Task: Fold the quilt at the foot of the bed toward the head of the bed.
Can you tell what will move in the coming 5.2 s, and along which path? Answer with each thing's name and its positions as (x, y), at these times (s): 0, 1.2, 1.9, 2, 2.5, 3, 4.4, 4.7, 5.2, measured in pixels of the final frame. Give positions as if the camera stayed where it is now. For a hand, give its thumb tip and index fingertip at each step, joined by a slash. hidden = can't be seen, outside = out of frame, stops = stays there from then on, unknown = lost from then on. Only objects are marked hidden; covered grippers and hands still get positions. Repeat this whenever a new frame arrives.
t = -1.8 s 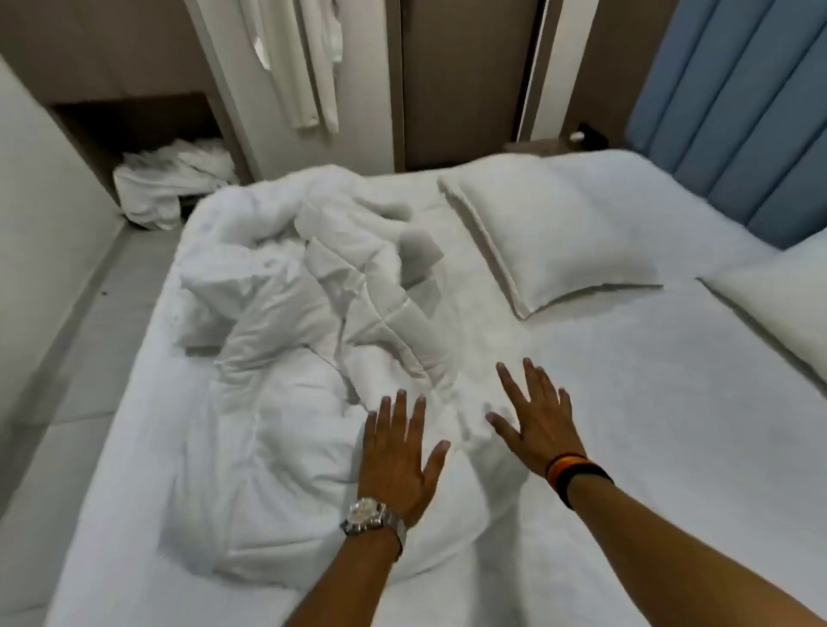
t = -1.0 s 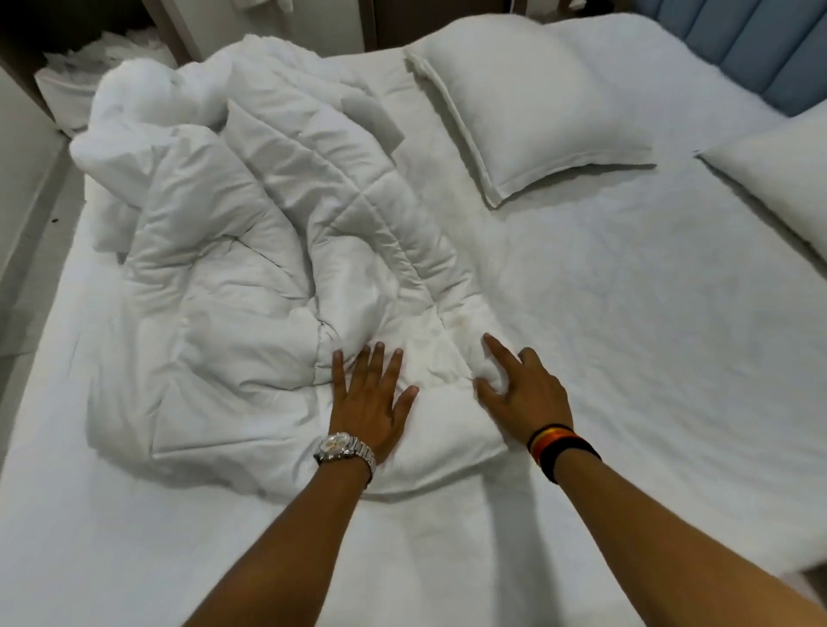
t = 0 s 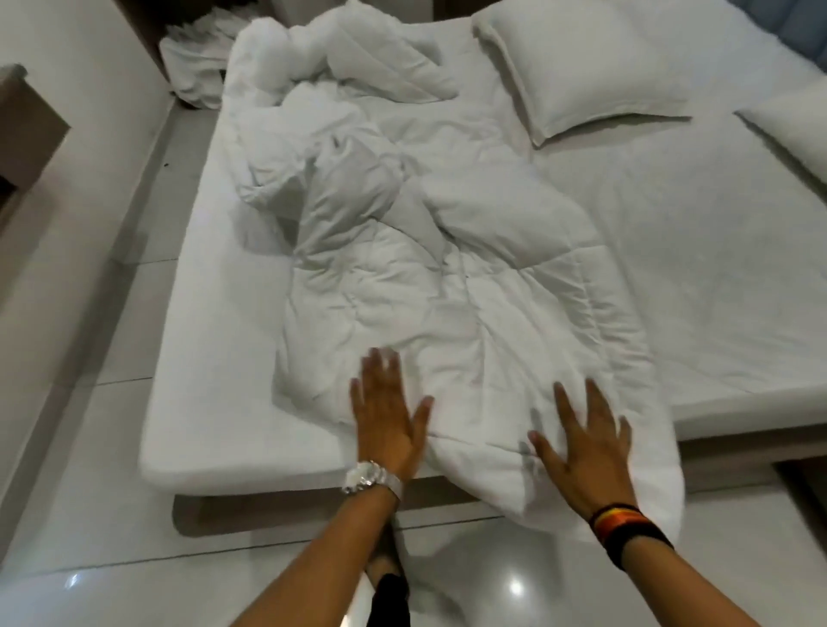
white quilt: (433, 271) (363, 294) (353, 256) (357, 256) (366, 230) (344, 209) (212, 117) (243, 117) (236, 33)
left hand: (426, 394)/(389, 353) (182, 549)/(111, 537) (248, 340)/(205, 350) (226, 346)/(195, 359) (220, 295)/(175, 325) (233, 257)/(205, 268) (228, 132)/(203, 96) (212, 135)/(182, 121) (276, 55)/(255, 27)
right hand: (534, 433)/(560, 386) (318, 479)/(336, 424) (299, 367)/(318, 327) (282, 362)/(299, 323) (373, 304)/(389, 278) (284, 278)/(306, 251) (220, 167)/(249, 153) (223, 144)/(258, 146) (274, 108)/(296, 104)

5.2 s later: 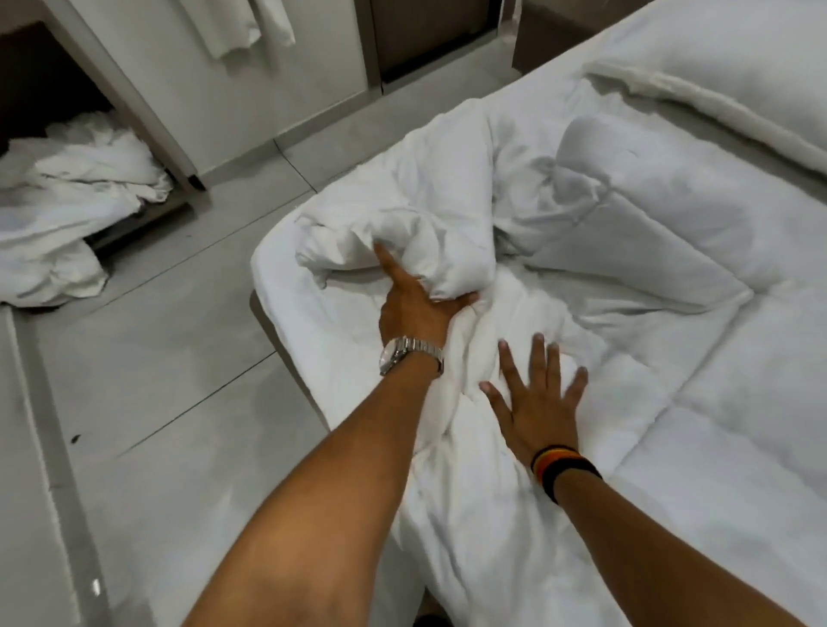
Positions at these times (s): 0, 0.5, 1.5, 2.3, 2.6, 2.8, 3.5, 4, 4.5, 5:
white quilt: (607, 375) (446, 252) (394, 178) (360, 140) (387, 131) (439, 149) (451, 144) (441, 182) (421, 173) (425, 205)
left hand: (482, 291)/(373, 240) (203, 205)/(232, 246) (270, 149)/(242, 162) (316, 113)/(311, 92) (394, 81)/(402, 61) (457, 83)/(476, 63) (431, 88)/(464, 69) (312, 196)/(350, 206) (344, 135)/(381, 139) (437, 117)/(433, 154)
right hand: (491, 385)/(510, 346) (356, 179)/(386, 139) (338, 163)/(370, 150) (330, 123)/(373, 137) (381, 119)/(418, 128) (422, 127)/(455, 137) (329, 145)/(340, 179) (269, 219)/(231, 275) (244, 210)/(212, 249) (260, 216)/(299, 247)

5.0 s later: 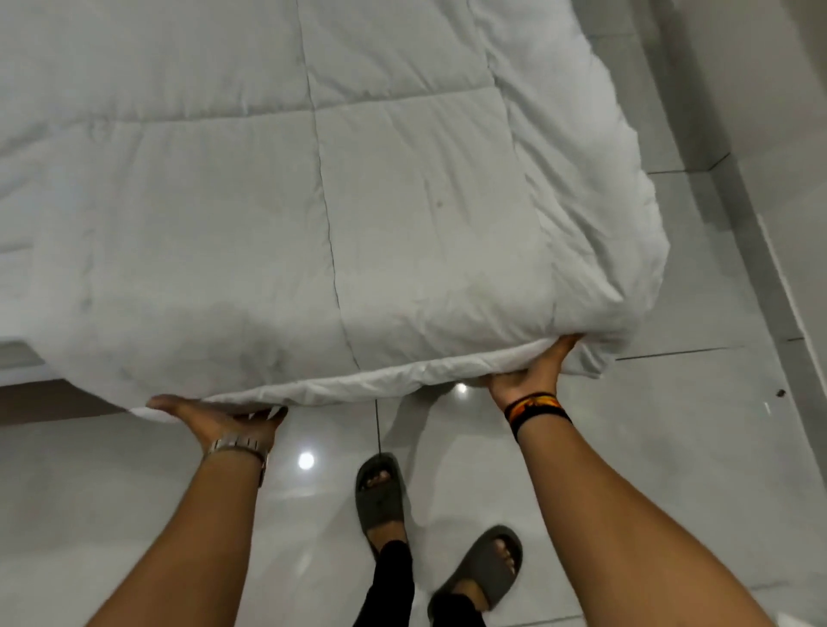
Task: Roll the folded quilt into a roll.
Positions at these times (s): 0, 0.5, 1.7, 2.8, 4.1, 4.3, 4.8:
white quilt: (342, 168) (329, 155) outside outside outside outside outside
left hand: (157, 396)/(212, 400) (168, 409)/(236, 409) outside outside outside outside outside
right hand: (579, 318)/(519, 313) (574, 358)/(530, 347) outside (506, 49)/outside outside (411, 0)/outside (474, 73)/(601, 43)

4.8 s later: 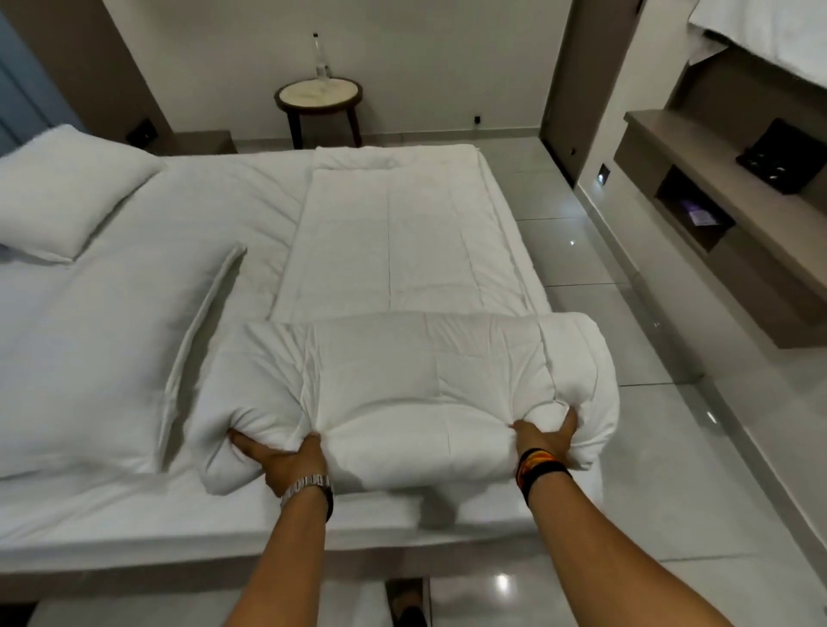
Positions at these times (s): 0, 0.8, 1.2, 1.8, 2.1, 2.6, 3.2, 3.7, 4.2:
white quilt: (407, 362) (406, 319) (397, 316) (404, 348) (422, 485) (402, 373) (393, 304) (392, 305) (410, 425)
left hand: (316, 436)/(232, 436) (313, 365)/(267, 374) (342, 343)/(276, 378) (340, 395)/(266, 416) (326, 551)/(214, 582) (283, 360)/(229, 342) (332, 326)/(273, 368) (329, 336)/(265, 354) (300, 450)/(208, 461)
right hand: (511, 422)/(565, 406) (504, 365)/(549, 356) (463, 330)/(535, 345) (484, 377)/(551, 375) (525, 521)/(613, 522) (525, 341)/(570, 316) (451, 309)/(515, 323) (463, 318)/(515, 317) (493, 426)/(565, 416)

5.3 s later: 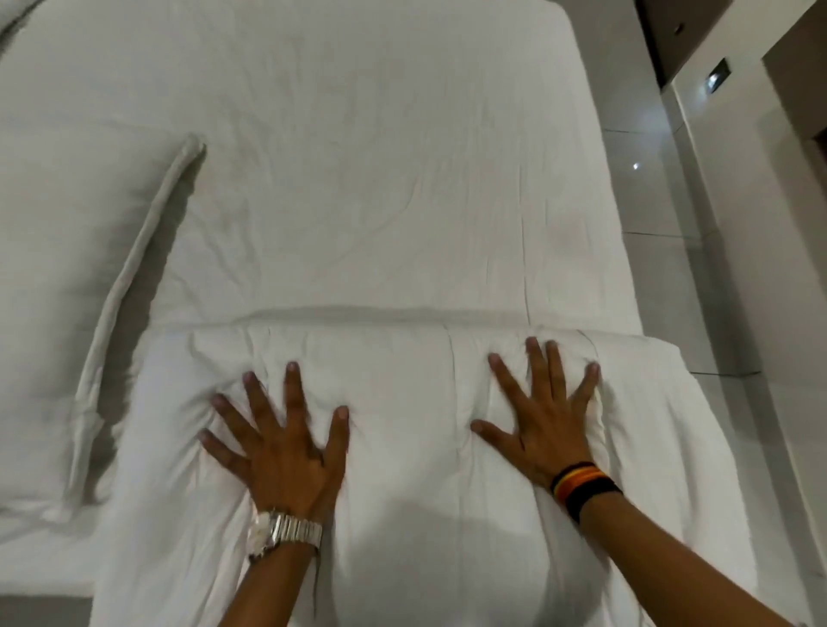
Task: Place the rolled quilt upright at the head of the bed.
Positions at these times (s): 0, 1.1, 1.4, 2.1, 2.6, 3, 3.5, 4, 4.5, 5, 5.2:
white quilt: (420, 478) (427, 485) (436, 502) outside outside outside outside outside stops
white pillow: (65, 297) (65, 297) (65, 297) (65, 297) (65, 297) (65, 297) (65, 297) (65, 297) (93, 311) outside outside
left hand: (337, 417)/(286, 375) (390, 618)/outside outside unknown
right hand: (481, 421)/(502, 359) (436, 374)/(430, 362) (425, 382)/(398, 347) outside outside outside outside outside outside/(51, 308) outside outside

